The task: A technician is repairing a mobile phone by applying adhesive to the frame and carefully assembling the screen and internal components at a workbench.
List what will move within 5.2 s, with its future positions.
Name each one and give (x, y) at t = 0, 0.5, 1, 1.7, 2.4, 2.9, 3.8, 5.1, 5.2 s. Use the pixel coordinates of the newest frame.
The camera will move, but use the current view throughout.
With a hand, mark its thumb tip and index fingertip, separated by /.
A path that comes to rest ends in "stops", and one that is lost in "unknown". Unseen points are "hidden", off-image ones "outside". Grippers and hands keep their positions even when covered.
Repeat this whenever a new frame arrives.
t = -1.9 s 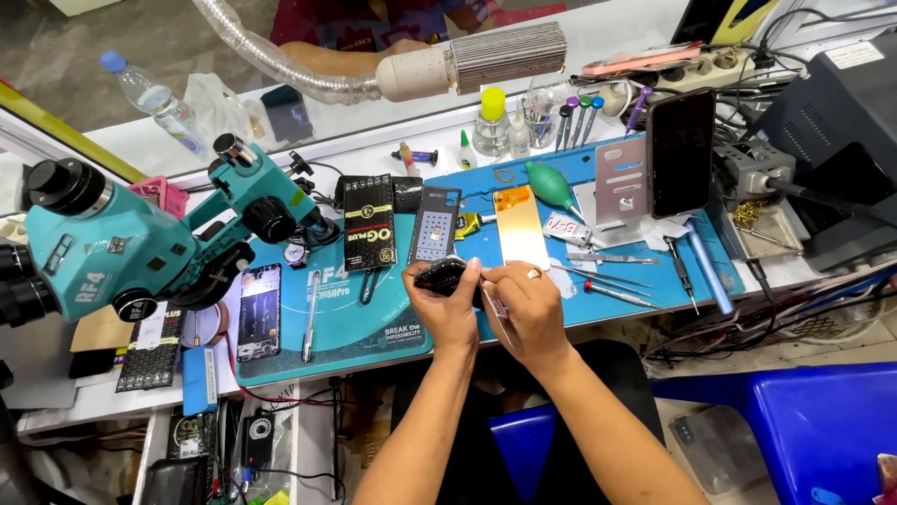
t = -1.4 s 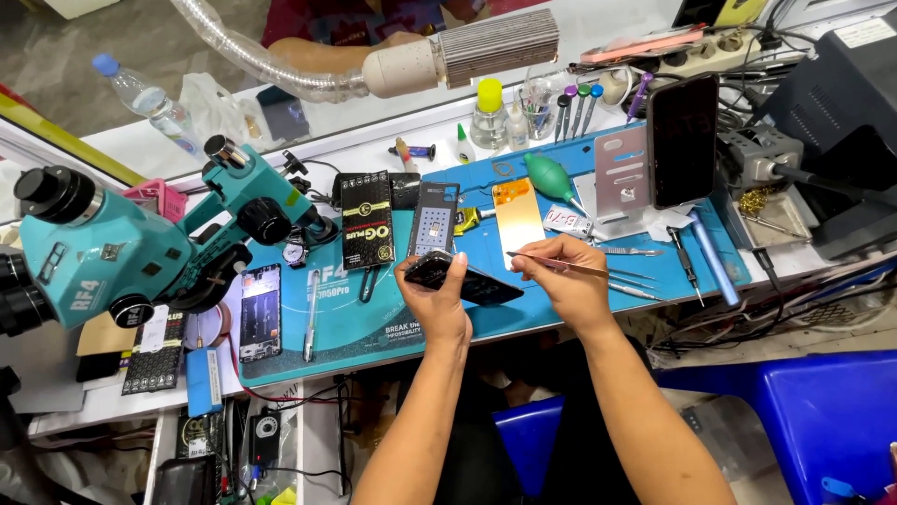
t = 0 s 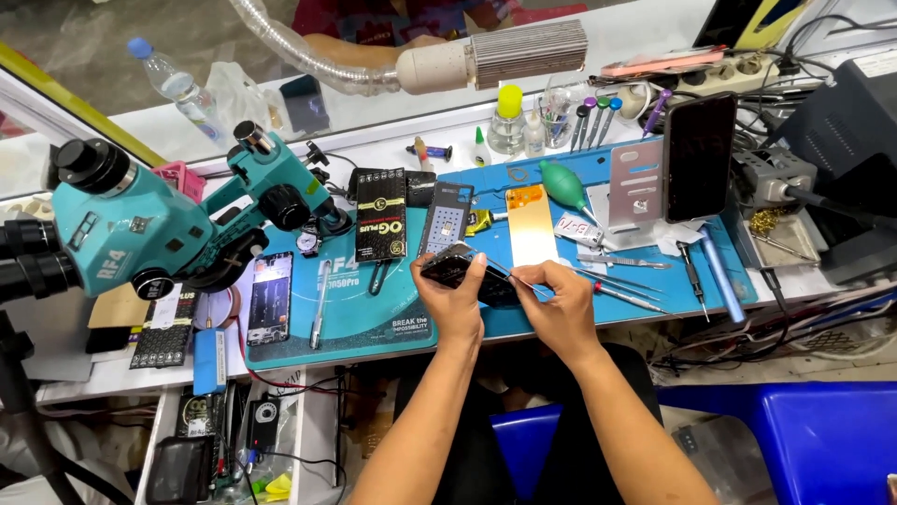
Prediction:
phone body with orange flex cable: (469, 276) (477, 282) (492, 291) (488, 272) (476, 266) (476, 267) (404, 223) (372, 230) (372, 230)
white phone midframe: hidden (476, 284) (494, 288) (486, 270) (476, 265) (516, 240) (527, 234) (557, 229) (557, 228)
flat metal pry tool with red label: (533, 285) (602, 258) (623, 284) stops
left hand: (487, 256)/(441, 258) (482, 256)/(441, 267) (527, 279)/(469, 283) (424, 265)/(498, 247) (428, 274)/(481, 246) (448, 263)/(490, 247) (416, 224)/(399, 219) (540, 251)/(520, 235) (558, 251)/(521, 232)
right hand: (511, 276)/(521, 286) (609, 288)/(616, 290) (538, 319)/(530, 275) (522, 291)/(507, 295) (486, 311)/(504, 278) (561, 263)/(552, 278) (577, 264)/(564, 270) (593, 266)/(582, 270) (593, 266)/(582, 270)

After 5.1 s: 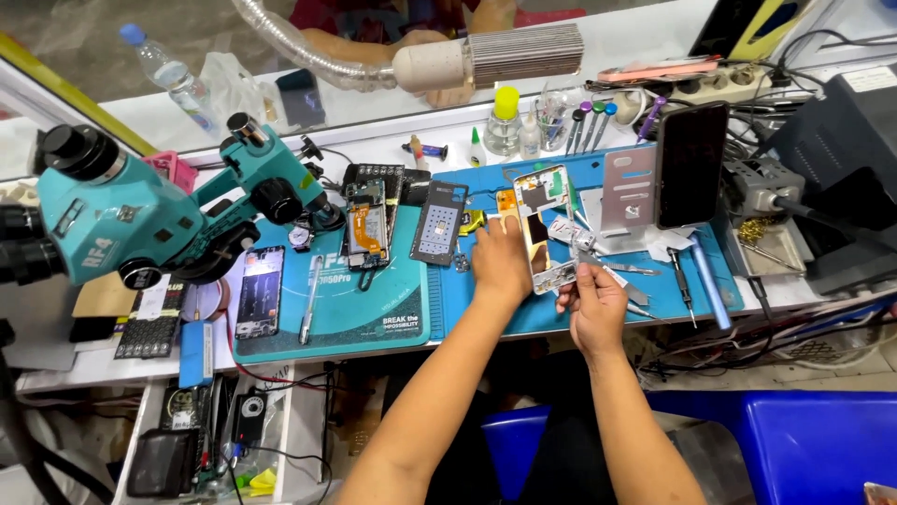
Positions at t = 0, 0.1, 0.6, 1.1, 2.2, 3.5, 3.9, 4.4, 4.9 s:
white phone midframe: (549, 230) (550, 229) (548, 228) (548, 228) (551, 230) (537, 233) (517, 240) (480, 266) (480, 265)
gold-backed phone screen: (516, 222) (516, 222) (517, 226) (523, 230) (461, 241) (160, 299) (148, 314) stops
left hand: (532, 251)/(513, 234) (550, 251)/(514, 231) (549, 257)/(506, 230) (537, 249)/(506, 216) (464, 259)/(435, 228) (192, 308)/(152, 294) (466, 272)/(450, 239) (475, 267)/(457, 223) (478, 262)/(452, 215)
right hand: (584, 268)/(573, 272) (584, 267)/(573, 271) (583, 267)/(572, 271) (582, 267)/(572, 270) (585, 267)/(576, 273) (574, 268)/(567, 271) (564, 270)/(554, 276) (517, 283)/(524, 262) (427, 458)/(421, 449)

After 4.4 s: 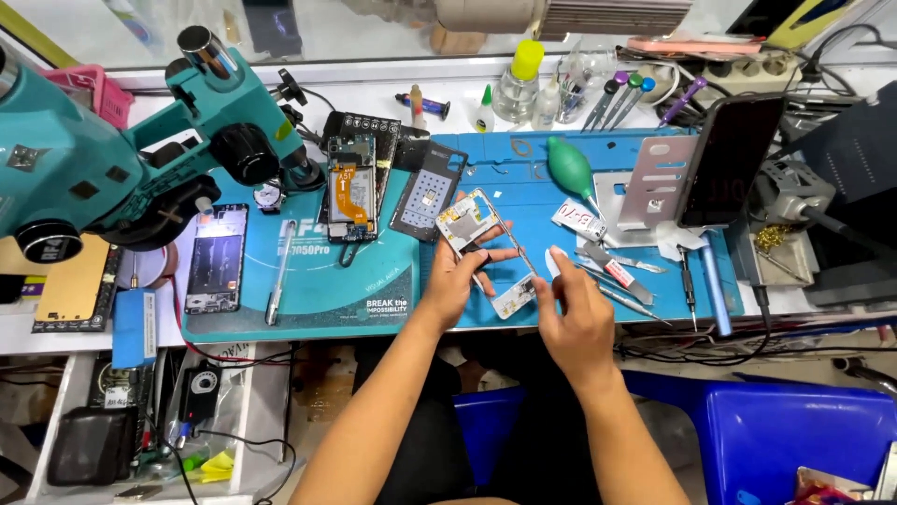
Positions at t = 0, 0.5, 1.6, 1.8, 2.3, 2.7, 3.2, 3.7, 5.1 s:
white phone midframe: (489, 254) (487, 252) (518, 277) (534, 284) stops
left hand: (484, 254)/(465, 201) (487, 249)/(462, 192) (506, 275)/(460, 218) (438, 284)/(429, 243) (377, 261)/(377, 238) (378, 261)/(374, 262) (378, 261)/(376, 261) (408, 277)/(404, 265) (387, 292)/(378, 296)
right hand: (536, 281)/(547, 258) (440, 490)/(433, 481) (554, 319)/(553, 302) (557, 329)/(559, 311) (573, 332)/(590, 301) (655, 311)/(657, 298) (603, 317)/(602, 307) (424, 289)/(417, 276) (447, 274)/(444, 273)

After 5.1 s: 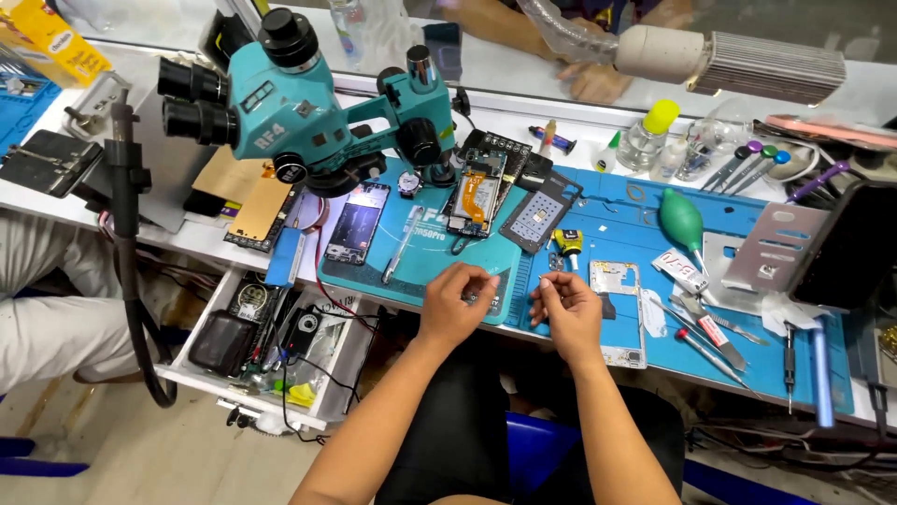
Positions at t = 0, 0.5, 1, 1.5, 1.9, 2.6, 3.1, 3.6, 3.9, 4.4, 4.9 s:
black tweezers with white tips: (458, 245) (462, 250) (463, 263) (556, 266) (605, 270) (587, 263) (590, 264) (582, 283) (597, 295) (595, 287) (556, 282)
left hand: (493, 279)/(485, 280) (460, 259)/(455, 260) (453, 276)/(450, 284) (549, 289)/(545, 291) (580, 274)/(584, 263) (566, 268)/(567, 272) (567, 268)/(570, 271) (558, 253)/(562, 261) (564, 261)/(564, 269) (569, 268)/(570, 270) (552, 257)/(548, 266)
right hand: (545, 282)/(542, 280) (545, 281)/(542, 279) (547, 281)/(544, 278) (560, 274)/(557, 274) (591, 274)/(590, 270) (576, 274)/(572, 266) (576, 272)/(576, 268) (573, 282)/(590, 267) (573, 283)/(581, 268) (578, 268)/(576, 265) (564, 287)/(546, 275)

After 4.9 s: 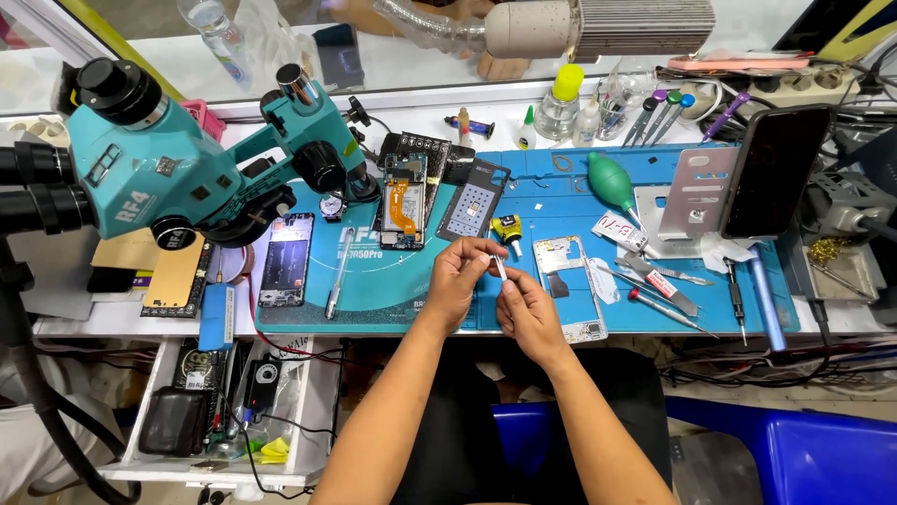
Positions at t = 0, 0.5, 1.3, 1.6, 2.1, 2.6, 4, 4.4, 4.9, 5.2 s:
black tweezers with white tips: (503, 275) (502, 276) (501, 274) (501, 274) (501, 274) (503, 273) (504, 272) (513, 293) (649, 256) (666, 266)
right hand: (509, 281)/(489, 271) (511, 279)/(484, 274) (507, 278)/(482, 272) (508, 278)/(482, 276) (504, 278)/(482, 277) (505, 278)/(483, 279) (506, 278)/(485, 271) (517, 297)/(501, 287) (643, 271)/(657, 252) (607, 294)/(612, 290)

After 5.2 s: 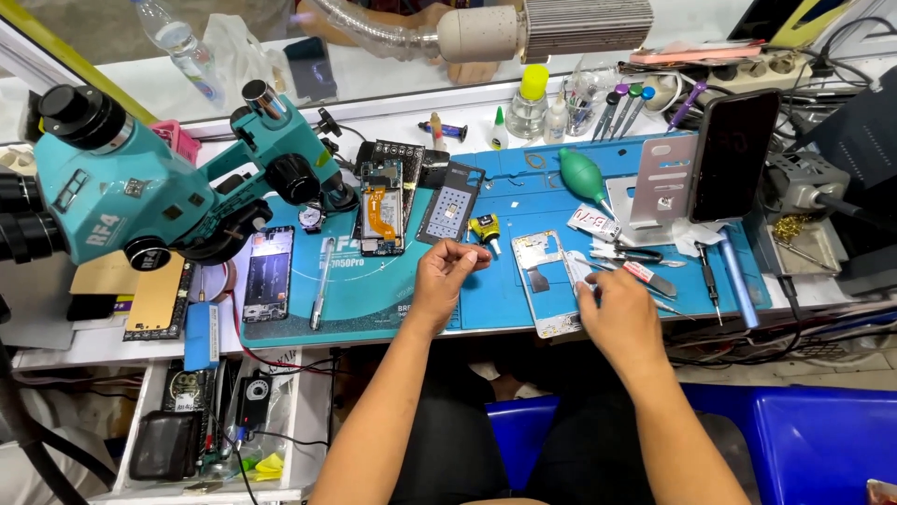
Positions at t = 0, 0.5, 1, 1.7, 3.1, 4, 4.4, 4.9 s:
white phone midframe: (548, 285) (557, 291) (511, 287) stops
silver metal tweezers: (605, 269) (605, 269) (605, 269) (605, 269) (593, 239) (582, 257) (582, 262) (569, 270)
left hand: (474, 252)/(473, 259) (472, 252)/(468, 259) (484, 257)/(479, 262) (489, 249)/(488, 253) (479, 241)/(480, 244) (504, 270)/(489, 241) (502, 271)/(493, 246) (502, 272)/(494, 246)
right hand: (585, 287)/(590, 282) (595, 296)/(596, 296) (535, 260)/(530, 258) (634, 279)/(630, 277) (604, 247)/(606, 245) (570, 260)/(596, 253) (560, 267)/(583, 256) (546, 272)/(560, 266)

